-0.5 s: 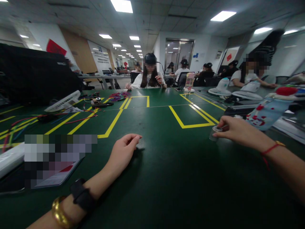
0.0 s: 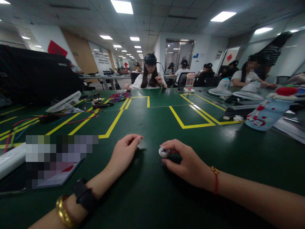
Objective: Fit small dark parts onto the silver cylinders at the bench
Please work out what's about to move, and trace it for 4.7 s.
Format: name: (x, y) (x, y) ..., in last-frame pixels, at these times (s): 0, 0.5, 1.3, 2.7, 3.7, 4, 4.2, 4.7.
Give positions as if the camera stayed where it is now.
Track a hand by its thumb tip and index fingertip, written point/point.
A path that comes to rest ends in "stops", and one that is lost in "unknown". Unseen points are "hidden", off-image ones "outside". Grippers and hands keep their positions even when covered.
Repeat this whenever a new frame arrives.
silver cylinder: (164, 155) (164, 155) (190, 140) (221, 134) (221, 134) (221, 134) (218, 133) (165, 154)
small dark ring-shaped part: (164, 150) (164, 150) (164, 159) (226, 127) hidden hidden hidden (165, 149)
left hand: (141, 137)/(143, 138) (165, 147)/(166, 147) (145, 140)/(148, 138) (141, 138)/(144, 139) (141, 139)/(144, 139) (142, 139)/(144, 139) (142, 138)/(144, 140) (146, 140)/(147, 136)
right hand: (167, 162)/(163, 152) (167, 164)/(163, 145) (190, 143)/(187, 134) (228, 126)/(227, 126) (222, 127)/(227, 126) unknown

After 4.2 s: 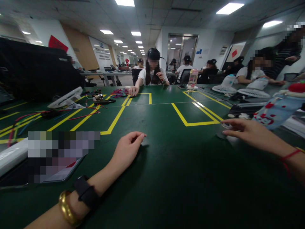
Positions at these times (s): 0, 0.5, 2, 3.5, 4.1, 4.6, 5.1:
silver cylinder: (223, 131) (168, 151) (228, 131) (230, 131) (230, 131) (181, 143) (171, 151)
small dark ring-shaped part: hidden (169, 146) (166, 155) (235, 124) hidden hidden (170, 146)
left hand: (145, 135)/(146, 137) (149, 137)/(150, 133) (141, 134)/(142, 131) (144, 136)/(145, 134) (144, 136)/(145, 134) (145, 136)/(145, 135) (166, 146)/(170, 143)
right hand: (224, 131)/(220, 123) (170, 159)/(163, 141) (225, 133)/(228, 126) (231, 117)/(232, 121) (235, 125)/(233, 122) (189, 145)/(181, 133) (173, 161)/(167, 144)

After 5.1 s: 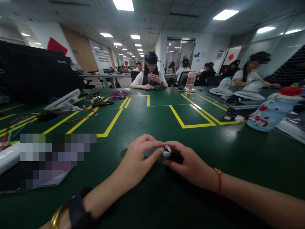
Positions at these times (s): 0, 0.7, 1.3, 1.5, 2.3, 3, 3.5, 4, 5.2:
silver cylinder: (166, 154) (173, 151) (228, 132) (228, 133) (228, 133) (228, 133) (227, 133) hidden (170, 156)
small dark ring-shaped part: (166, 149) (164, 155) (163, 158) (163, 158) (231, 126) hidden hidden hidden (160, 150)
left hand: (161, 148)/(166, 145) (161, 154)/(163, 149) (141, 138)/(143, 138) (142, 138)/(143, 139) (141, 138)/(143, 139) (142, 139)/(143, 140) (142, 139)/(144, 140) (142, 139)/(144, 140) (159, 150)/(161, 149)
right hand: (168, 164)/(163, 146) (174, 159)/(170, 142) (222, 135)/(228, 125) (180, 147)/(176, 139) (233, 126)/(235, 126) (232, 125)/(231, 124) (231, 129)/(231, 124) unknown

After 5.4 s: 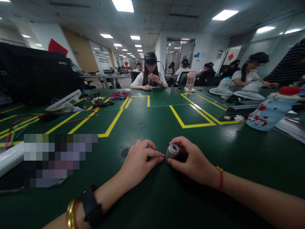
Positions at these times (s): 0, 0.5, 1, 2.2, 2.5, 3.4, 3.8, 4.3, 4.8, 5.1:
silver cylinder: (172, 153) (227, 132) (230, 132) stops
left hand: (162, 158)/(164, 156) (141, 136)/(142, 136) (143, 139)/(144, 139) (142, 141)/(146, 141) (143, 141)/(146, 142) stops
right hand: (173, 160)/(171, 144) (224, 131)/(226, 127) (167, 164)/(158, 157) (174, 160)/(167, 159) (174, 161)/(168, 160) (174, 160)/(170, 162) (174, 160)/(170, 161) (174, 160)/(169, 161) (174, 160)/(169, 161) (184, 144)/(178, 139)

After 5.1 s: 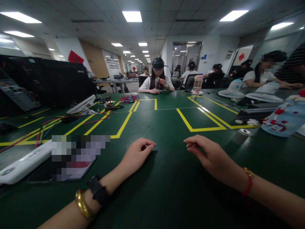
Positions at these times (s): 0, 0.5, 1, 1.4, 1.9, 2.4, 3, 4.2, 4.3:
silver cylinder: (241, 137) (241, 137) (241, 137) (241, 137) (241, 137) (241, 137) (213, 132) (179, 155) (179, 155)
small dark ring-shaped part: hidden hidden (245, 128) (244, 128) hidden hidden hidden (171, 156) (171, 158)
left hand: (153, 145)/(156, 146) (154, 145)/(156, 146) (154, 145)/(156, 146) (154, 145)/(156, 146) (155, 145)/(156, 146) (154, 145)/(156, 146) (155, 145)/(156, 146) (169, 155)/(171, 154) (170, 160)/(172, 157)
right hand: (192, 147)/(186, 143) (243, 125)/(243, 121) (247, 127)/(246, 124) (246, 127)/(246, 125) (244, 128)/(244, 125) (244, 127)/(249, 128) (217, 135)/(214, 126) (181, 164)/(177, 150) (180, 167)/(176, 151)

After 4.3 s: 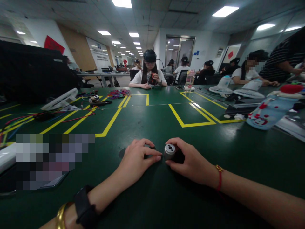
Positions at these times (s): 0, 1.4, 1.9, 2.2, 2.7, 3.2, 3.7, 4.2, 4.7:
silver cylinder: (169, 153) (234, 133) (234, 133) (217, 136) (176, 143) (165, 154) (170, 154) (171, 154) (226, 128)
small dark ring-shaped part: (162, 156) hidden hidden hidden hidden (166, 150) (160, 149) (162, 156) (160, 159)
left hand: (160, 158)/(162, 155) (140, 138)/(142, 138) (141, 138)/(142, 139) (141, 138)/(142, 140) (141, 139)/(142, 140) (157, 147)/(163, 144) (158, 148)/(161, 147) (160, 158)/(163, 155) (136, 134)/(138, 134)
right hand: (171, 165)/(166, 149) (235, 120)/(236, 121) (236, 122)/(242, 123) unknown

